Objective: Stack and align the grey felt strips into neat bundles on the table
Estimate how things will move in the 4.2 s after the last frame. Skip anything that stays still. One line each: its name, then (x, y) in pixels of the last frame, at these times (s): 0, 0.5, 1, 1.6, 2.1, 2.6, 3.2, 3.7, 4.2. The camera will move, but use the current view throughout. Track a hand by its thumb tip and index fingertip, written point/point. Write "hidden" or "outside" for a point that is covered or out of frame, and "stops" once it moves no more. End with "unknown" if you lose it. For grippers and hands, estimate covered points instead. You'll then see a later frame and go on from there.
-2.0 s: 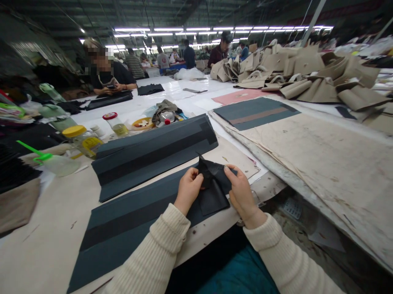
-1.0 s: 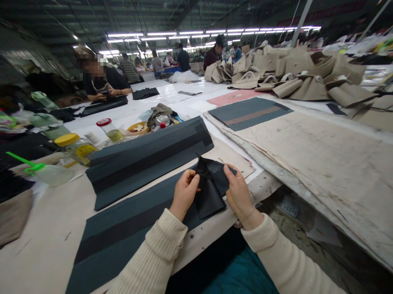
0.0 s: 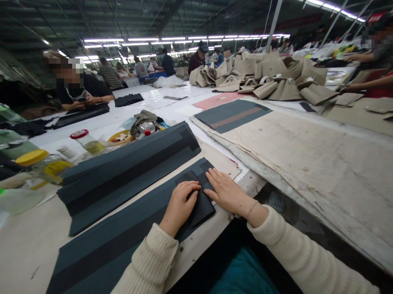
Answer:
dark grey felt panel: (132, 234) (137, 230) (153, 228) (183, 215) (172, 216) (160, 226) (163, 223) (160, 222) (167, 215)
left hand: (197, 192)/(202, 189) (181, 181)/(178, 172) (197, 176)/(192, 156) (213, 179)/(214, 173) (201, 176)/(202, 169) (185, 181)/(185, 180) (187, 175)/(187, 175) (183, 171)/(183, 169) (188, 168)/(187, 164)
right hand: (205, 189)/(205, 173) (225, 192)/(226, 177) (237, 190)/(232, 176) (233, 195)/(226, 186) (232, 194)/(233, 185) (227, 212)/(218, 215) (231, 209)/(220, 209) (220, 214)/(209, 212) (227, 195)/(223, 178)

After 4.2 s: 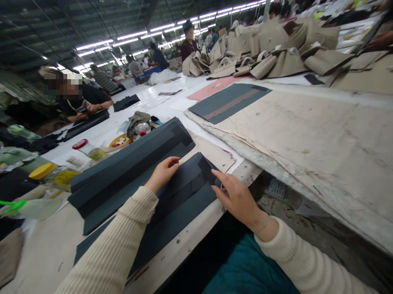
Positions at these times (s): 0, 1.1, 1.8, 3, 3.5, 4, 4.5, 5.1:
dark grey felt panel: (160, 212) (147, 236) (159, 212) (160, 213) (161, 213) (160, 214) (154, 220) (154, 220)
left hand: (181, 165)/(181, 160) (161, 194)/(169, 199) (179, 163)/(179, 148) (93, 242)/(96, 226) (69, 263)/(71, 247) (67, 265)/(74, 258) (82, 222)/(86, 214) (89, 196)/(84, 189)
right hand: (216, 189)/(211, 172) (212, 227)/(207, 232) (221, 187)/(210, 184) (217, 177)/(212, 174) (218, 180)/(215, 176) (215, 181)/(213, 177) (183, 142)/(180, 136) (177, 132)/(174, 127)

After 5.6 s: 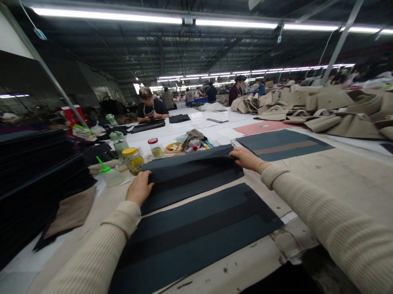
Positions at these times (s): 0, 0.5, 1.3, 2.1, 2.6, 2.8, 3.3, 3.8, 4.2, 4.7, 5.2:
dark grey felt panel: (193, 174) (195, 174) (190, 177) (201, 247) (197, 243) stops
dark grey felt panel: hidden hidden (181, 222) (181, 222) (181, 222) (181, 222) (187, 186) (190, 179) stops
long black fabric strip: (193, 176) hidden hidden (202, 239) (197, 237) (195, 237) (196, 238) (196, 238) (196, 238) (211, 224) (212, 229)
left hand: (152, 183)/(152, 174) (151, 185)/(155, 180) (128, 186)/(131, 179) (128, 251)/(132, 233) (127, 251)/(124, 230) (125, 245)/(123, 227) (144, 199)/(139, 196) (141, 193)/(138, 190) (116, 236)/(122, 229) (114, 240)/(125, 229) (126, 255)/(133, 241)
right hand: (238, 160)/(229, 157) (245, 173)/(239, 173) (249, 151)/(244, 147) (261, 202)/(256, 193) (259, 206)/(254, 198) (259, 203)/(254, 196) (236, 172)/(240, 168) (237, 169)/(241, 166) (194, 206)/(193, 206) (117, 276)/(121, 265) (131, 271)/(127, 274)

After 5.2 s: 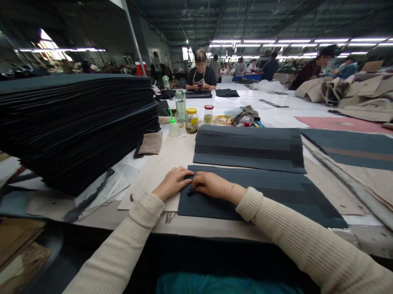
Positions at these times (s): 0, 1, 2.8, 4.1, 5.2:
long black fabric strip: (261, 193) (293, 193) (373, 208) (373, 202) (369, 200)
left hand: (191, 181)/(194, 175) (191, 180)/(193, 174) (189, 173)/(194, 175) (308, 199)/(312, 199) (308, 200)/(313, 198)
right hand: (196, 190)/(194, 191) (355, 193)/(356, 199) outside (316, 200)/(319, 202) (338, 197)/(336, 203)

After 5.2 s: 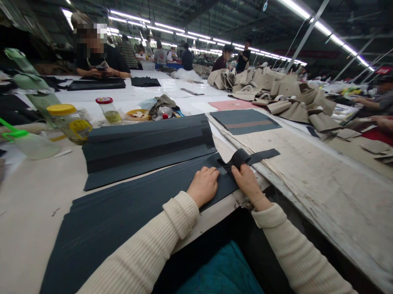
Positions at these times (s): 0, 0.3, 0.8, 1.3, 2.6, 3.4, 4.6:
long black fabric strip: (251, 158) (250, 158) (252, 158) (252, 158) (211, 143) (150, 206) (145, 218)
left hand: (217, 180)/(220, 175) (217, 177)/(220, 172) (220, 177)/(222, 172) (219, 176)/(222, 173) (144, 175)/(153, 171) (82, 236)/(82, 225) (44, 240)/(34, 254)
right hand: (234, 167)/(235, 171) (224, 170)/(228, 170) (228, 169)/(229, 172) (231, 171)/(227, 169) (182, 192)/(186, 157) (215, 191)/(210, 175) (228, 185)/(223, 176)

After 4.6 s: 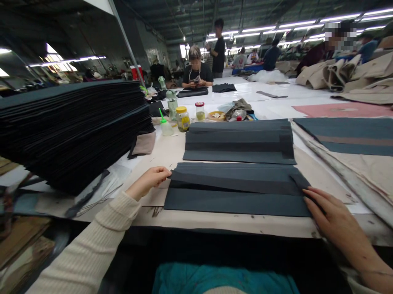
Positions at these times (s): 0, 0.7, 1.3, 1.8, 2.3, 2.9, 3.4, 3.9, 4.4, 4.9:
long black fabric strip: (232, 184) (245, 183) (245, 183) (245, 183) (245, 183) (241, 183) (241, 184) (242, 186) (247, 186) (246, 186)
left hand: (173, 174)/(168, 179) (174, 177)/(171, 173) (213, 195)/(213, 178) (234, 201)/(232, 182) unknown
right hand: (307, 203)/(300, 192) (311, 198)/(310, 182) (285, 193)/(287, 176) (261, 197)/(259, 180) (298, 171)/(294, 169) (289, 172)/(292, 170) (289, 172)/(298, 174) (290, 172)/(298, 174) (292, 172)/(298, 173) (292, 173)/(292, 168)

